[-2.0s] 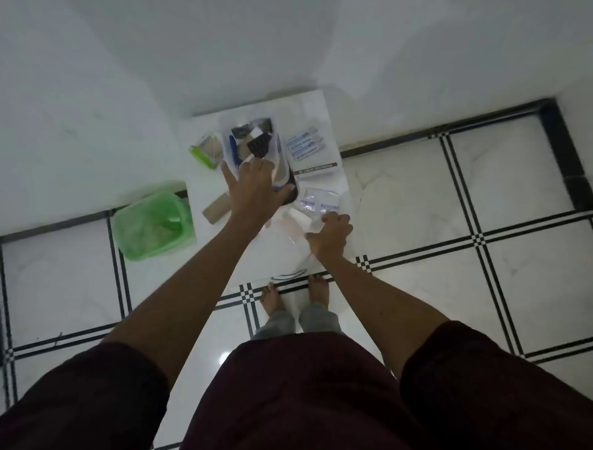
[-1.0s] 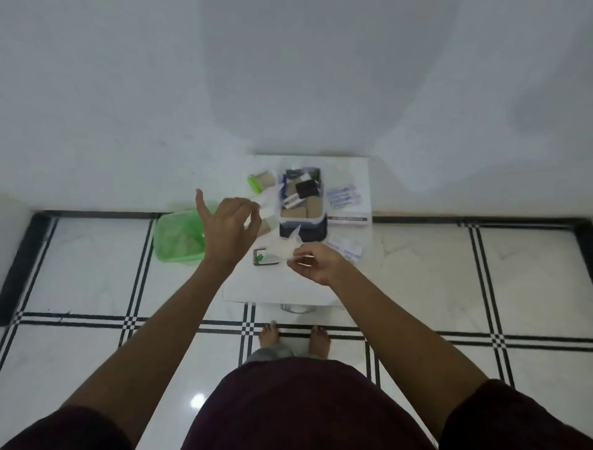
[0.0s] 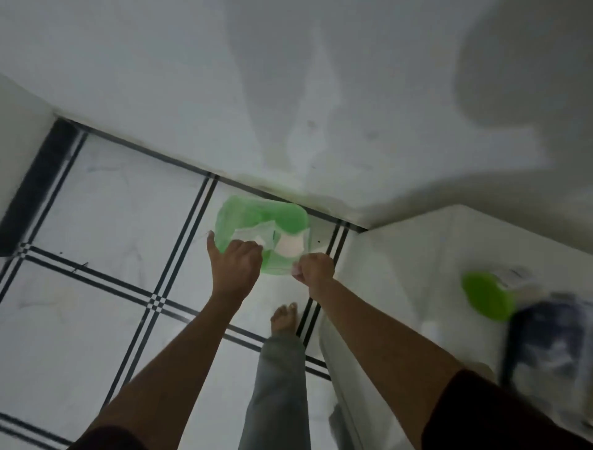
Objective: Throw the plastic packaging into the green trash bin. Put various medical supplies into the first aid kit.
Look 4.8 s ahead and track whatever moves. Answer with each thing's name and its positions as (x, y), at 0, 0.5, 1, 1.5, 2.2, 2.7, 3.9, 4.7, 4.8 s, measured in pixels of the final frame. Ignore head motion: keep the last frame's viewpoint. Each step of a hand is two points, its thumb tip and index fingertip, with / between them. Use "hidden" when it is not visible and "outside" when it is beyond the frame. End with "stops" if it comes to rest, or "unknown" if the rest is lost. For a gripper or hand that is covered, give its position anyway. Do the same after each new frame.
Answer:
clear plastic wrapper: (255, 235) (261, 233) (269, 247) (277, 262) stops
cotton swab jar with green lid: (502, 291) (502, 291) (502, 291) (502, 291) (502, 291) (516, 288) outside outside outside
long white ointment box with dark stripe: outside outside outside outside outside outside (576, 357) (578, 356) (585, 363)
left hand: (251, 251)/(253, 254) (255, 251)/(247, 248) (314, 276)/(307, 267) outside outside (540, 329)/(530, 278) outside outside (592, 337)/outside
right hand: (299, 263)/(298, 262) (288, 255)/(289, 256) (338, 275)/(336, 265) outside outside outside outside outside outside

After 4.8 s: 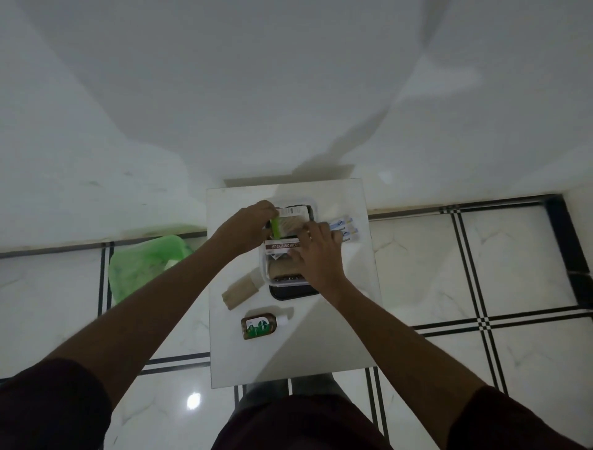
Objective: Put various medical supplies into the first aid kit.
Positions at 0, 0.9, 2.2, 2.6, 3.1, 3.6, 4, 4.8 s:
long white ointment box with dark stripe: (284, 246) (305, 242) stops
tan bandage roll: (240, 292) (243, 288) (271, 249) (284, 236) (291, 246) (297, 253) (297, 252) (288, 254)
brown bottle with green label: (261, 326) (261, 326) (297, 280) (291, 270) stops
silver pill packet: (339, 302) (339, 302) (339, 302) (339, 302) (339, 302) (340, 296) (339, 290) (290, 239)
left hand: (269, 231)/(275, 214) (243, 297)/(238, 273) (267, 271)/(264, 245) (278, 251)/(281, 231) (285, 261)/(287, 244) (303, 269)/(302, 258) (303, 276)/(305, 257) (271, 254)/(270, 232)
right hand: (295, 247)/(302, 233) (288, 302)/(289, 297) (331, 297)/(322, 275) (323, 282)/(312, 264) (318, 269)/(310, 261) (345, 297)/(347, 278) (344, 304)/(354, 283) (293, 247)/(294, 237)

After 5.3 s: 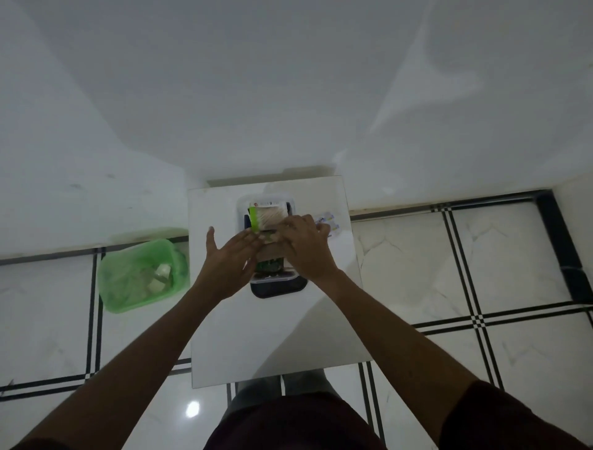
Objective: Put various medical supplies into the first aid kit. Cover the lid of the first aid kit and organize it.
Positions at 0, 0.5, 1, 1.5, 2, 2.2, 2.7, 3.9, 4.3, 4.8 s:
blue and white plaster strips: (327, 224) (312, 231) (313, 227) (246, 258) (258, 272) (258, 272) (258, 272) hidden hidden hidden
clear plastic first aid box: (270, 238) (270, 238) (270, 238) (270, 238) (272, 237) (264, 238) (238, 238) (263, 257) (262, 252) hidden
black lid with first aid label: (278, 289) (278, 289) (278, 289) (278, 289) (278, 289) (278, 289) (284, 254) (264, 258) (258, 252) (259, 256)
left hand: (253, 257)/(259, 243) (258, 253)/(258, 239) (242, 254)/(244, 242) (240, 265)/(237, 247) (253, 262)/(252, 248) (235, 262)/(237, 244) (215, 265)/(208, 247) (240, 271)/(232, 269) (235, 283)/(229, 279) (237, 289)/(233, 287)
right hand: (280, 233)/(279, 229) (321, 245)/(313, 218) (309, 225)/(312, 228) (268, 260)/(260, 259) (299, 247)/(300, 247) (317, 243)/(306, 256) (300, 263)/(309, 272) (306, 268)/(312, 262) (289, 280)/(295, 272) (291, 284)/(296, 277)

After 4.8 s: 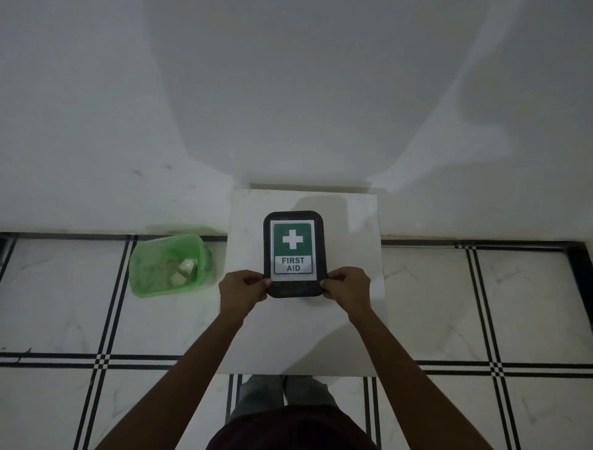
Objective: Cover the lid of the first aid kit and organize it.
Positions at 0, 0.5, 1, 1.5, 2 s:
left hand: (270, 282)/(265, 280) (270, 272)/(266, 281) (264, 240)/(270, 255) (279, 241)/(269, 218) (282, 238)/(271, 216)
right hand: (321, 285)/(325, 280) (318, 282)/(326, 276) (321, 244)/(323, 253) (288, 253)/(313, 220) (294, 242)/(313, 222)

